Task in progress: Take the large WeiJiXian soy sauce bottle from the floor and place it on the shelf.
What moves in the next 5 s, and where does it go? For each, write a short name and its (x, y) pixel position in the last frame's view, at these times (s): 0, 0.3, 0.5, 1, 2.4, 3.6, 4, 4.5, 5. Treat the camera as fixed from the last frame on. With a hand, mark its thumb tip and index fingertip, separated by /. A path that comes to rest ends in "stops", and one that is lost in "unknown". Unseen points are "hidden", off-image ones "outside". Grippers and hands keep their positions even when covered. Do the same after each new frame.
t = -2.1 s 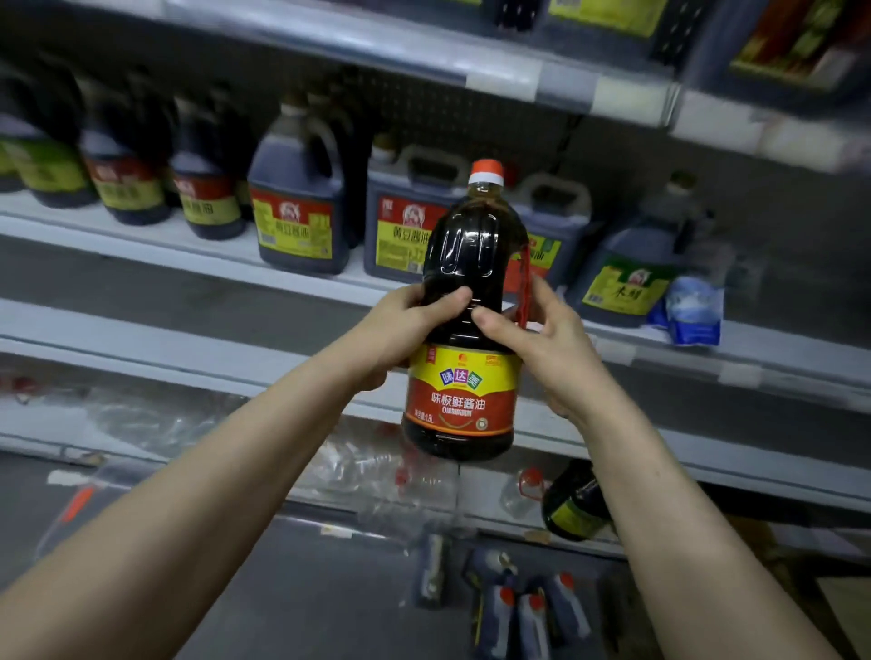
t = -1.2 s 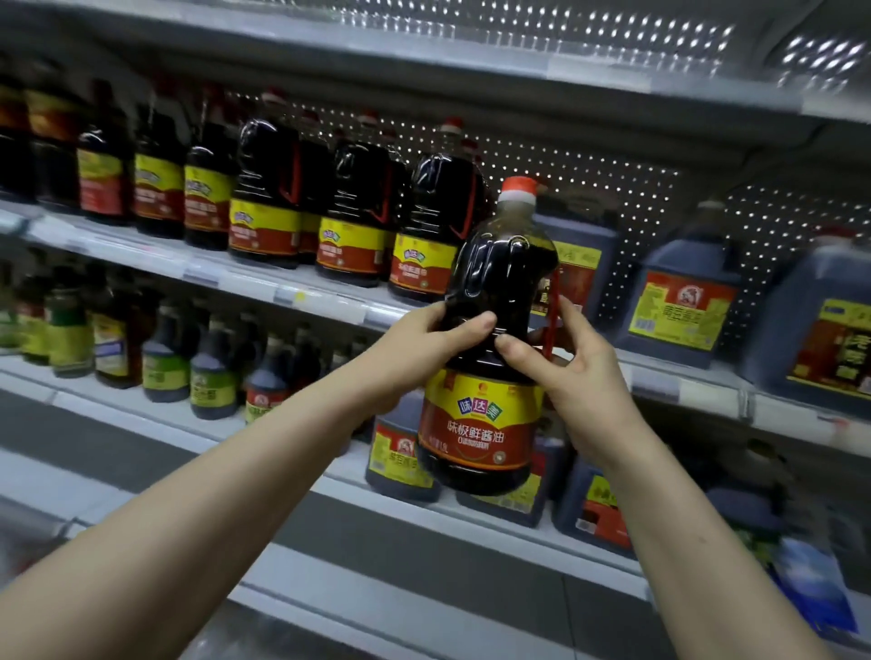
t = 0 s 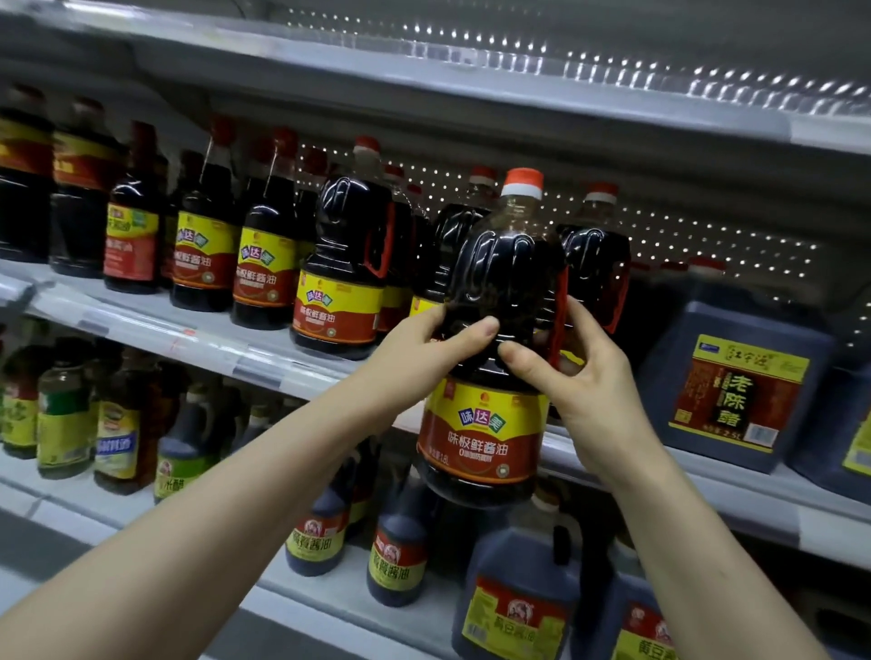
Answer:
large dark soy sauce bottle with red cap: (495, 347) (436, 268) (418, 254) (418, 257) (420, 265) (422, 260) (421, 265) hidden hidden
left hand: (490, 323)/(490, 315) (446, 253)/(455, 253) (431, 241)/(443, 239) (428, 237)/(442, 244) (416, 342)/(398, 265) (422, 349)/(397, 265) (468, 402)/(468, 336) outside outside
right hand: (506, 351)/(529, 291) (453, 277)/(484, 225) (437, 265)/(472, 216) (434, 254)/(467, 223) (428, 330)/(480, 273) (431, 340)/(472, 285) (481, 418)/(503, 363) outside outside

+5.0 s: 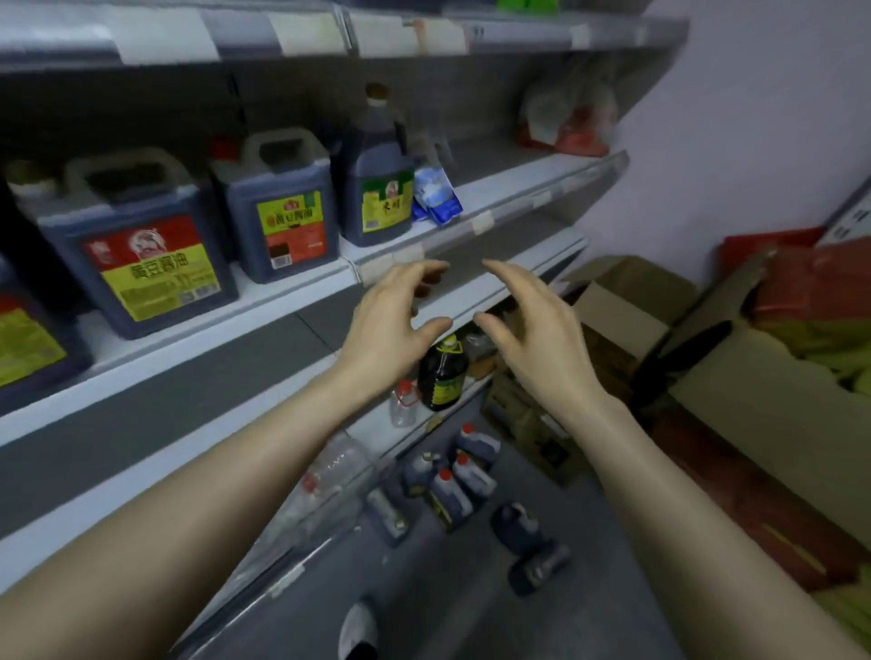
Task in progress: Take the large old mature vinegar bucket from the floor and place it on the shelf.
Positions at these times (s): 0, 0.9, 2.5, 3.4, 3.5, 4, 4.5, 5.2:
mature vinegar jug with red cap and dark red label: (449, 498) (449, 498) (457, 536) (464, 544) (461, 553) (462, 549) (477, 487) (505, 347)
left hand: (450, 319)/(447, 264) (470, 409)/(472, 385) (446, 544)/(440, 514) (454, 551)/(445, 530) (452, 552)/(445, 536) (452, 526)/(448, 530) (463, 467)/(458, 471) (481, 323)/(473, 319)
right hand: (479, 316)/(486, 263) (501, 413)/(505, 392) (474, 548)/(468, 537) (472, 562)/(475, 550) (473, 564)/(474, 557) (479, 545)/(476, 551) (497, 477)/(497, 482) (531, 326)/(528, 319)

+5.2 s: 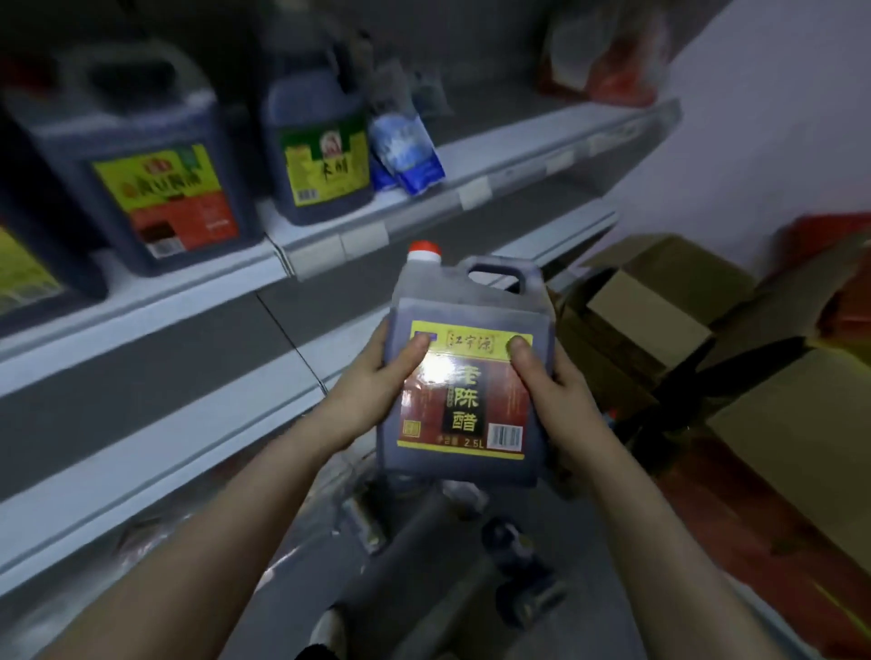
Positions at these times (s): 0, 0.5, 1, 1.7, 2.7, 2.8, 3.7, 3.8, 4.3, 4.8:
mature vinegar jug with red cap and dark red label: (465, 374) (440, 151) outside outside outside outside outside outside outside outside
left hand: (427, 339)/(425, 326) (354, 62)/(351, 43) outside unknown
right hand: (507, 344)/(508, 328) (521, 64)/(514, 68) outside outside outside outside outside outside outside outside

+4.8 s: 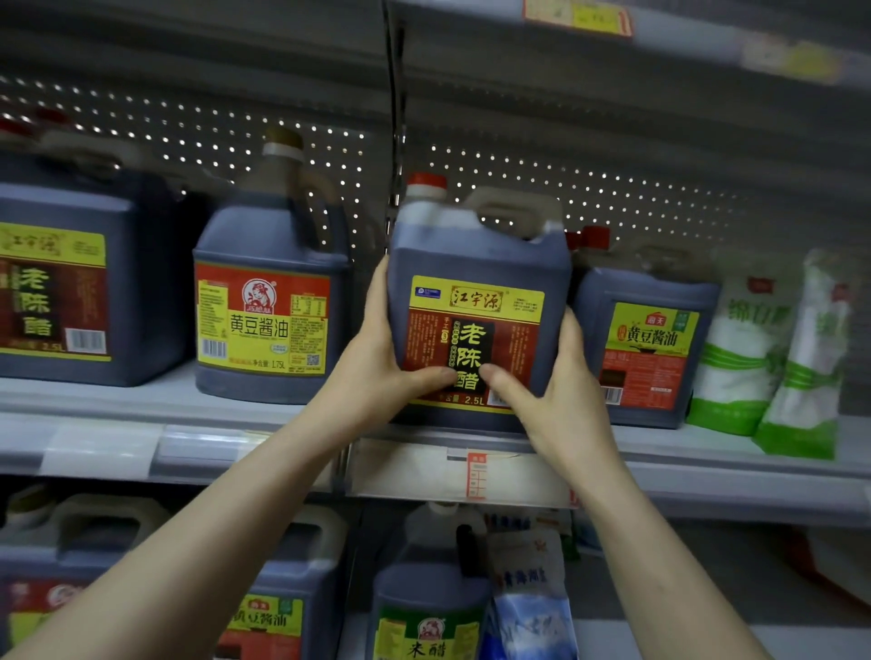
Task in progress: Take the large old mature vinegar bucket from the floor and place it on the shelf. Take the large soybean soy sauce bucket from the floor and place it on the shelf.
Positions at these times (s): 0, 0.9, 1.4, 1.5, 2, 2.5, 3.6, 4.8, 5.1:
left hand: (451, 372)/(400, 257) (422, 363)/(385, 263) outside/(473, 589) outside outside unknown
right hand: (479, 362)/(542, 294) (482, 357)/(543, 300) outside/(586, 633) outside unknown

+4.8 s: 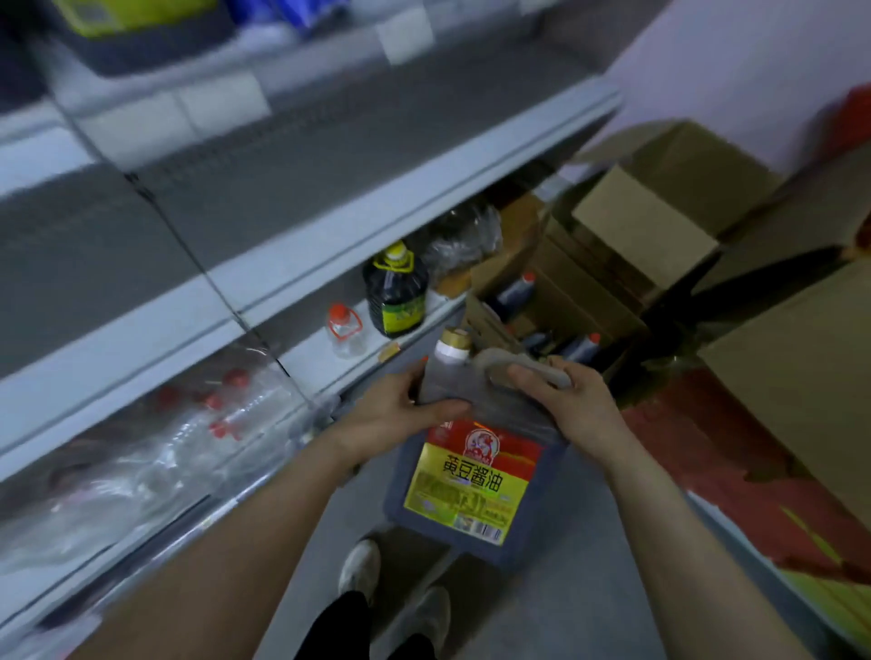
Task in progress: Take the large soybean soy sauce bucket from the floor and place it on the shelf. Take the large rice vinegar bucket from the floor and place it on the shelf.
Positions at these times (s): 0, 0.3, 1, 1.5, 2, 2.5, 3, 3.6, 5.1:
soybean soy sauce jug with gold cap and red-yellow label: (476, 456) (349, 443) outside hidden hidden hidden hidden hidden hidden
left hand: (470, 406)/(462, 375) (331, 381)/(318, 325) unknown
right hand: (510, 368)/(537, 391) (378, 307)/(412, 326) outside unknown

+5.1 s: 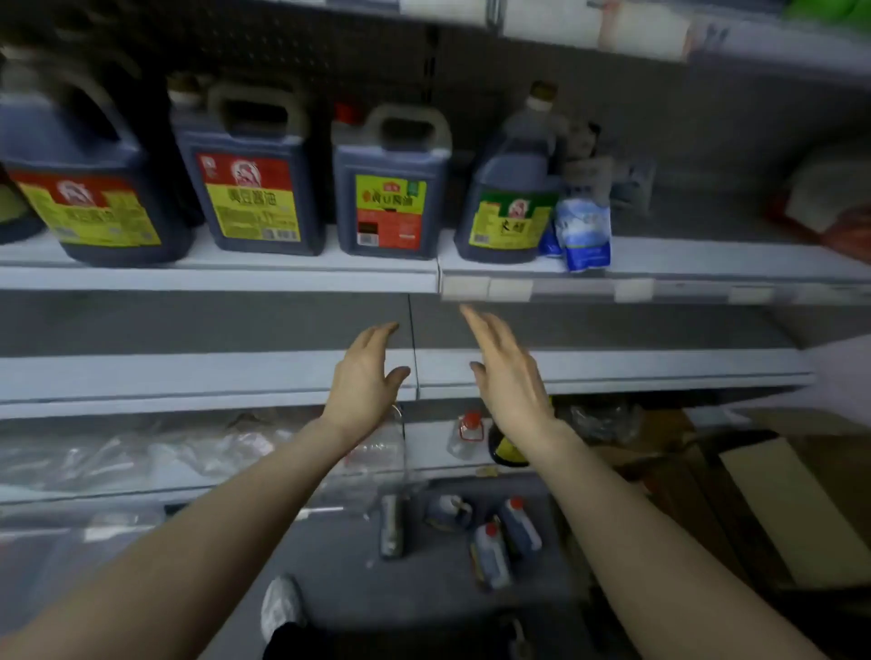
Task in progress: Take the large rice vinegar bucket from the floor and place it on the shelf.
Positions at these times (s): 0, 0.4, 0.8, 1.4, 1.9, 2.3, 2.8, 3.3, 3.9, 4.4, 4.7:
rice vinegar jug with gold cap and green-yellow label: (510, 636) (510, 636) (510, 636) (517, 654) (513, 653) (511, 637) (502, 648) (502, 644) (535, 518) (532, 406) (522, 331)
left hand: (404, 368)/(392, 324) (507, 534)/(506, 495) (519, 617)/(521, 584) outside/(504, 644) outside/(495, 642) outside/(495, 619) outside/(488, 628) (498, 631)/(487, 622) (534, 499)/(518, 489) (523, 391)/(502, 380) (513, 330)/(485, 308)
right hand: (483, 366)/(466, 304) (577, 532)/(580, 481) (574, 649)/(575, 614) (520, 659)/(512, 639) outside/(528, 652) (530, 647)/(535, 630) (519, 634)/(514, 635) (514, 637)/(520, 629) (551, 529)/(561, 505) (543, 427)/(574, 373) (538, 360)/(568, 291)

